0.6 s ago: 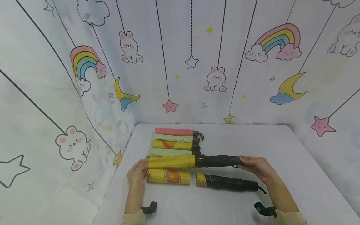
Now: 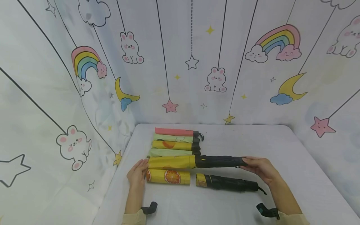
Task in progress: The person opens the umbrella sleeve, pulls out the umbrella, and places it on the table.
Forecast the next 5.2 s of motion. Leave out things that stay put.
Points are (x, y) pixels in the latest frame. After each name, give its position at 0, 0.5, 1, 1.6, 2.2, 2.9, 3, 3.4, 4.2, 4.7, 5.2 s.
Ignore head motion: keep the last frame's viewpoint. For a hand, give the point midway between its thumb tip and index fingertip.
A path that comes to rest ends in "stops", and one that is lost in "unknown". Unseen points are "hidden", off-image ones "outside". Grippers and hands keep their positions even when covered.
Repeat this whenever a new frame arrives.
black folded umbrella with yellow tip: (218, 162) (219, 163) (222, 163) (226, 164) (226, 167) (223, 169) (223, 168) (223, 171) (218, 171) stops
right hand: (243, 160) (247, 161) (251, 162) (256, 164) (256, 165) (252, 167) (251, 168) (252, 172) (243, 160) (228, 150) (214, 148)

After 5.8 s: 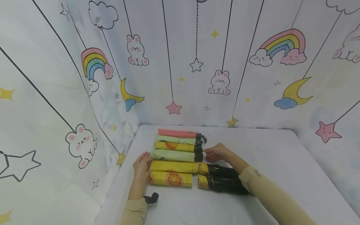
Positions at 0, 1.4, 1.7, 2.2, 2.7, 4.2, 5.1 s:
right hand: (206, 153) (200, 153) (200, 152) (198, 153) (199, 152) (207, 151) (212, 152)

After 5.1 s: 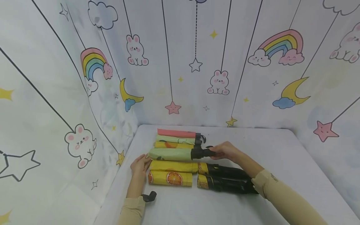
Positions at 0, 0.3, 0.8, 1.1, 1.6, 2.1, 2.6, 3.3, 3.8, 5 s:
black folded umbrella with green tip: (202, 153) (204, 153) (206, 154) (207, 154) (210, 155) (214, 155) (217, 156) (220, 158) (223, 159) (223, 161)
right hand: (211, 151) (213, 152) (217, 152) (219, 152) (223, 153) (229, 153) (235, 154) (242, 155) (245, 157) (244, 161)

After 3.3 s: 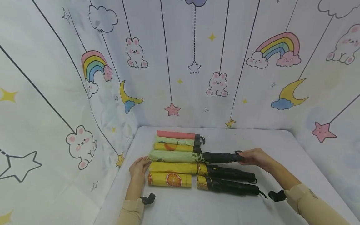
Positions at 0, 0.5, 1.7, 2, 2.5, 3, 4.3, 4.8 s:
left hand: (146, 159) (146, 159) (147, 159) (147, 159) (146, 159) (147, 158) (148, 144) (150, 145)
right hand: (241, 156) (244, 158) (243, 162) (244, 162) (244, 163) (238, 157) (207, 149) (204, 149)

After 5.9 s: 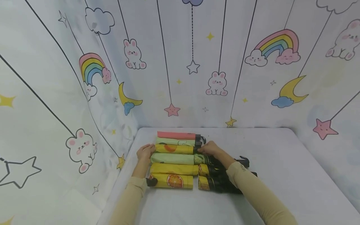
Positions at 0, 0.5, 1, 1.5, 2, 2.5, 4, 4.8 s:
right hand: (200, 151) (199, 148) (200, 145) (200, 145) (200, 144) (203, 143) (210, 141) (213, 141)

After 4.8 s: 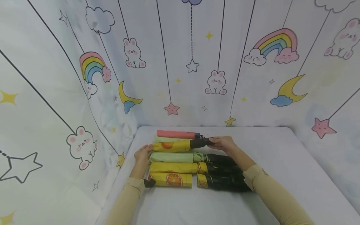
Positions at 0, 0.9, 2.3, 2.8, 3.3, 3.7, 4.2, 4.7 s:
black folded umbrella with yellow tip: (201, 143) (202, 143) (206, 144) (208, 143) (210, 144) (213, 145) (216, 146) (218, 148)
right hand: (212, 140) (216, 139) (224, 139) (228, 140) (231, 140) (235, 141) (240, 143) (241, 146)

